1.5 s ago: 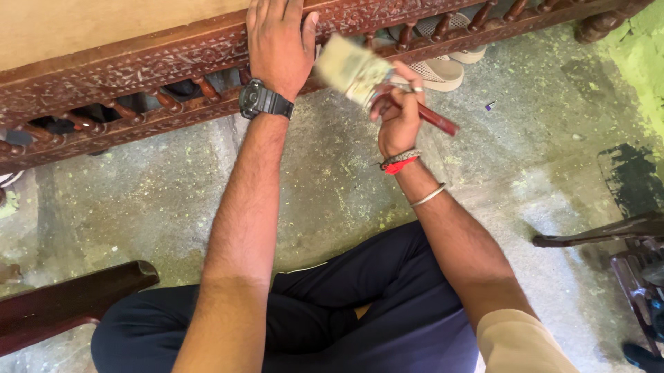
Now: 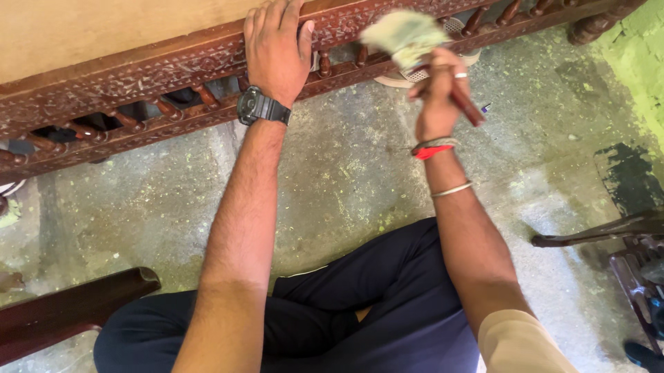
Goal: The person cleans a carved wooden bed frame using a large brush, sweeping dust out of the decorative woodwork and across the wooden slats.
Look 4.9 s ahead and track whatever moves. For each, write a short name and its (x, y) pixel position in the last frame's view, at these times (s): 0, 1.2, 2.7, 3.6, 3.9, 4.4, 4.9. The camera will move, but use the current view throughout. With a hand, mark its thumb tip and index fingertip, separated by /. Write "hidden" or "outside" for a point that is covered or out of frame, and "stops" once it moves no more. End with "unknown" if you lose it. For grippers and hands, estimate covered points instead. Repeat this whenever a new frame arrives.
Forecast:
wide paintbrush with red handle: (425, 60) (443, 74) (434, 80) (516, 60) (465, 62) (476, 61) (487, 69)
right hand: (442, 60)/(436, 54) (480, 69)/(454, 73) (463, 67)/(444, 75) (524, 65)/(519, 51) (506, 65)/(482, 55) (507, 63)/(489, 59) (497, 63)/(514, 58)

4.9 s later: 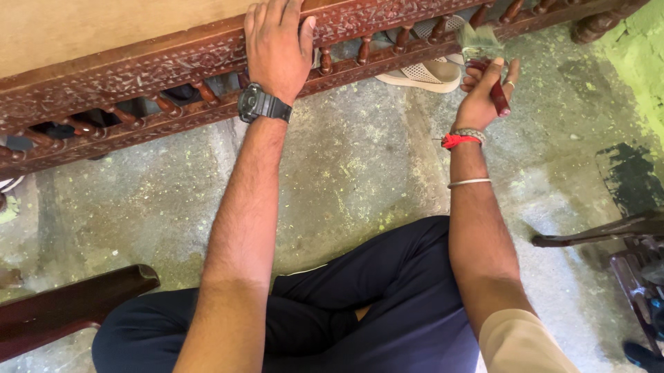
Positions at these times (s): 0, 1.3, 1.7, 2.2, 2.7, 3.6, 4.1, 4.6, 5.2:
wide paintbrush with red handle: (488, 67) (490, 65) (446, 78) (519, 47) (432, 59) (370, 67) (430, 50) (458, 41) (490, 37)
right hand: (498, 62)/(515, 56) (501, 60)/(491, 61) (480, 61)/(463, 70) (537, 52)/(523, 42) (440, 61)/(426, 54) (364, 97)/(366, 76) (425, 66)/(442, 45) (448, 58)/(469, 32) (471, 49)/(502, 29)

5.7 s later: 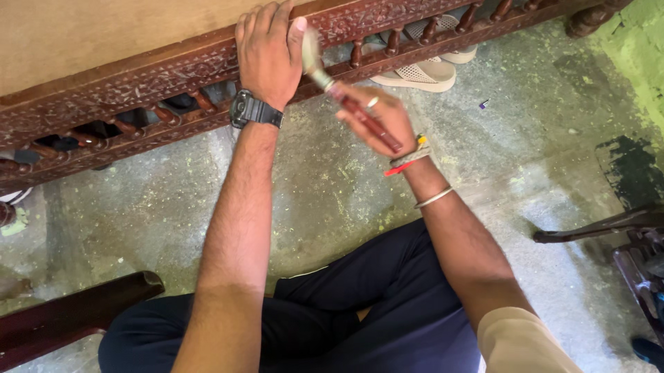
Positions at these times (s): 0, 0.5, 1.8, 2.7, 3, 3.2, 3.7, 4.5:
wide paintbrush with red handle: (334, 88) (393, 59) (320, 100) (494, 35) (426, 44) (369, 68) (350, 74) (485, 34)
left hand: (297, 23)/(286, 0) (301, 23)/(284, 1) (306, 31)/(282, 1) (312, 30)/outside (311, 29)/outside (312, 30)/outside stops
right hand: (336, 114)/(337, 86) (388, 74)/(399, 50) (328, 121)/(325, 92) (469, 51)/(499, 32) (413, 62)/(434, 37) (357, 89)/(366, 63) (344, 103)/(349, 71) (458, 50)/(467, 45)

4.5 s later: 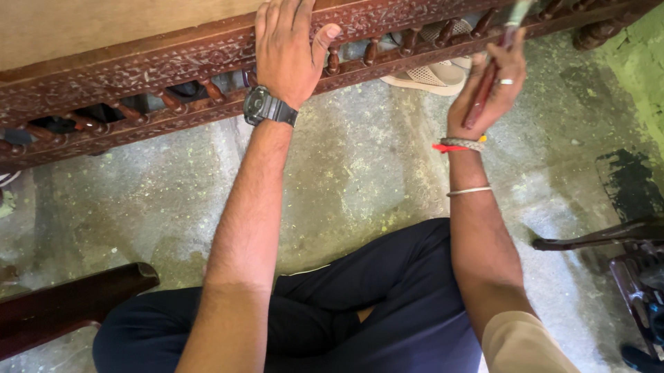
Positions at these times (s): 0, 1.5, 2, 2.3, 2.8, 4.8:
wide paintbrush with red handle: (506, 39) (478, 37) (370, 79) (405, 58) (493, 54) hidden
left hand: (338, 28)/outside (337, 26)/outside (336, 27)/outside (337, 28)/outside (342, 32)/outside (184, 130)/(165, 113)
right hand: (478, 54)/(487, 49) (448, 58)/(451, 50) (372, 107)/(370, 95) (401, 88)/(405, 77) (483, 57)/(484, 55) unknown

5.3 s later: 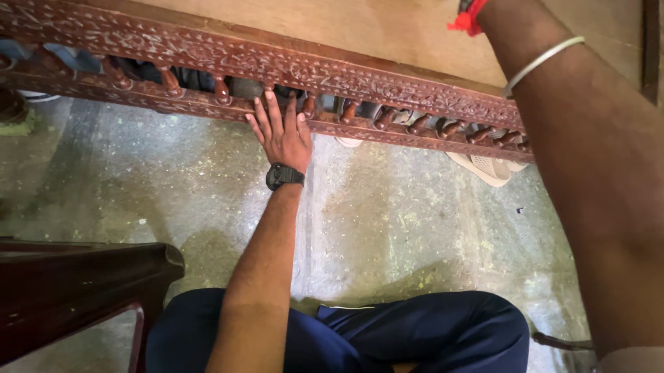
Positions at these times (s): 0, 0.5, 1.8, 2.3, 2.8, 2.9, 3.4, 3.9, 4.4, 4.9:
wide paintbrush with red handle: hidden outside hidden hidden outside (337, 2) (385, 7) (427, 3) (521, 20) (614, 30)

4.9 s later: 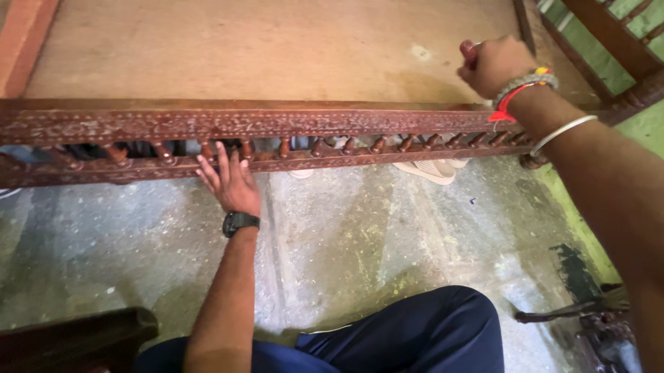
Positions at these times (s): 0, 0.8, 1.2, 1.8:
wide paintbrush with red handle: (472, 56) (477, 70) (507, 85) (514, 85)
left hand: (244, 162)/(235, 150) (254, 159)/(234, 147) (347, 171)/(350, 143) (366, 124)/(358, 92)
right hand: (453, 72)/(466, 64) (478, 59)/(478, 65) (491, 83)/(507, 76) (512, 78)/(512, 81)

